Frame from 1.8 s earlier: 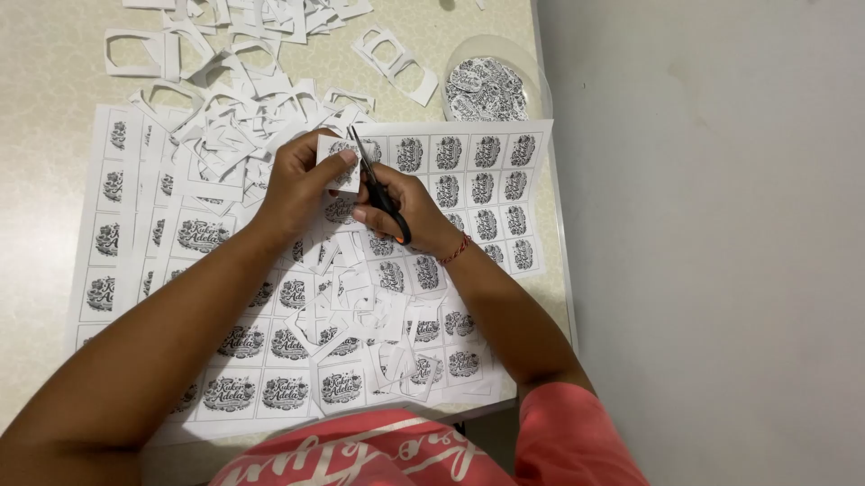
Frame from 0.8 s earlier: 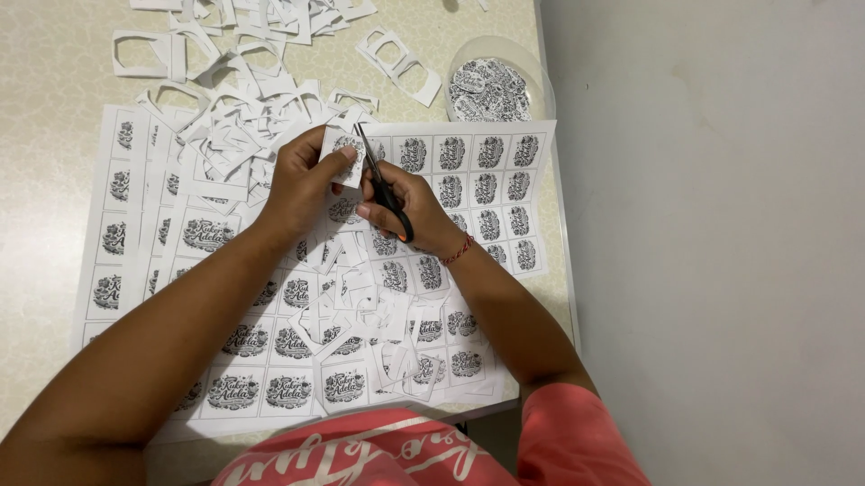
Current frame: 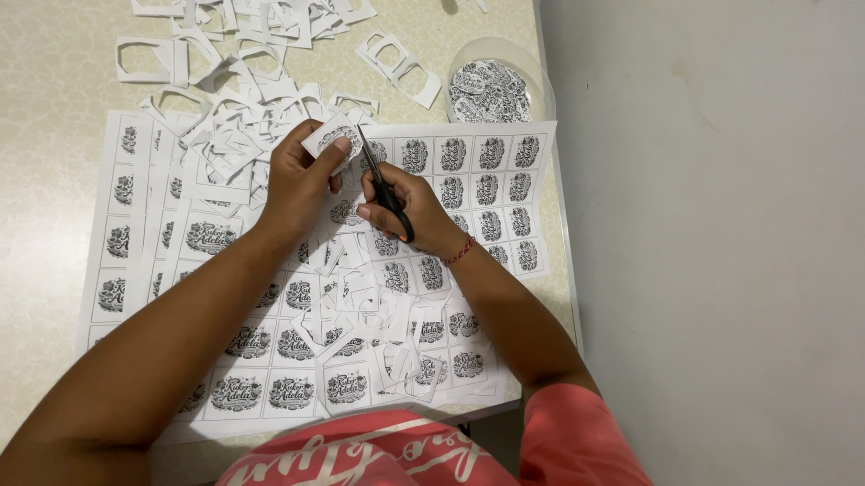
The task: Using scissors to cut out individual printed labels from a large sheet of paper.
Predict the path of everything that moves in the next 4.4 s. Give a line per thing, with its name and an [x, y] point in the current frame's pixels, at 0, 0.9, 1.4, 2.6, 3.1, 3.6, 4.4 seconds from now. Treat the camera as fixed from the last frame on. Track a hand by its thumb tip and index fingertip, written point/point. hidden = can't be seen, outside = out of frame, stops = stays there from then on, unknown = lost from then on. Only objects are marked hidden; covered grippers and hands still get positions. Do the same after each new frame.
left hand: [344, 142]/[342, 149] [346, 147]/[345, 152] [348, 157]/[349, 167] [357, 162]/[352, 169] [352, 154]/[351, 166] [354, 155]/[352, 167] [346, 147]/[346, 160]

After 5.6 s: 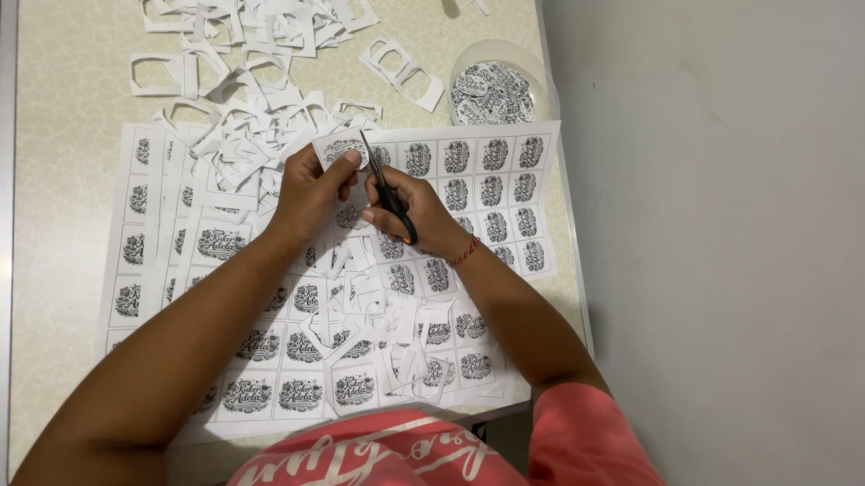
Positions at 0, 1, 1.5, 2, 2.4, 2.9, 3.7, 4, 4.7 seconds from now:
left hand: [354, 155]/[354, 168] [345, 145]/[346, 160] [350, 152]/[351, 165] [356, 154]/[355, 169] [353, 155]/[353, 169] [346, 148]/[352, 165] [350, 151]/[352, 169] [346, 152]/[350, 167] [338, 144]/[346, 163]

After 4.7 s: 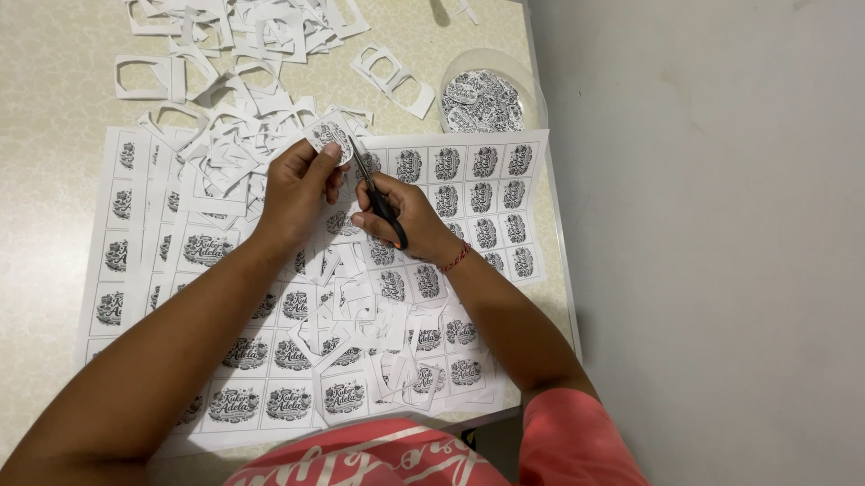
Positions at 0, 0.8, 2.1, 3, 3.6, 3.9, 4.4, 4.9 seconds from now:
small printed paper label: [330, 142] [334, 146] [341, 150] [341, 153] [342, 156] [344, 153] [339, 162] [338, 162]
left hand: [329, 150]/[337, 169] [335, 154]/[342, 172] [344, 156]/[343, 178] [342, 157]/[344, 165] [200, 105]/[83, 49] [344, 172]/[303, 140] [331, 166]/[332, 188] [327, 159]/[328, 192]

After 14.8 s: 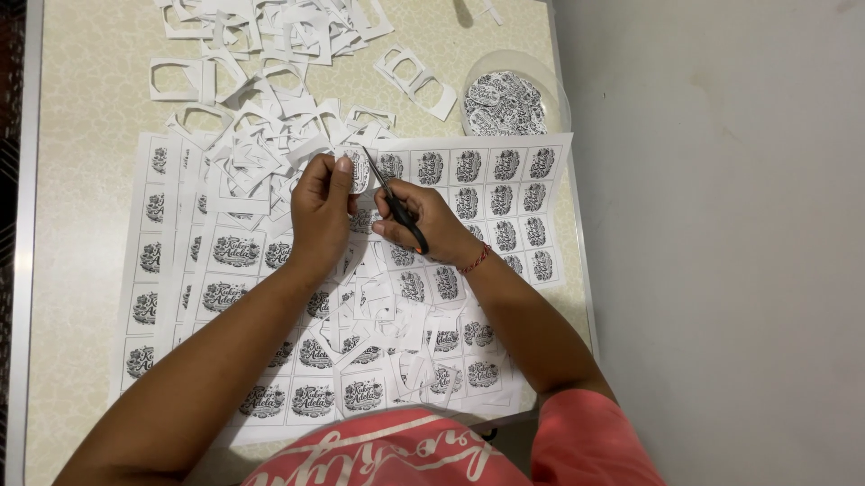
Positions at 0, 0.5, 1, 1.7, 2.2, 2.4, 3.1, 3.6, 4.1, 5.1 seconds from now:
left hand: [342, 160]/[349, 182] [342, 163]/[349, 184] [346, 164]/[350, 185] [342, 166]/[347, 187] [338, 161]/[344, 184] [333, 159]/[344, 180] [349, 169]/[356, 184] [356, 171]/[363, 189] [361, 173]/[365, 198] [352, 171]/[358, 180]

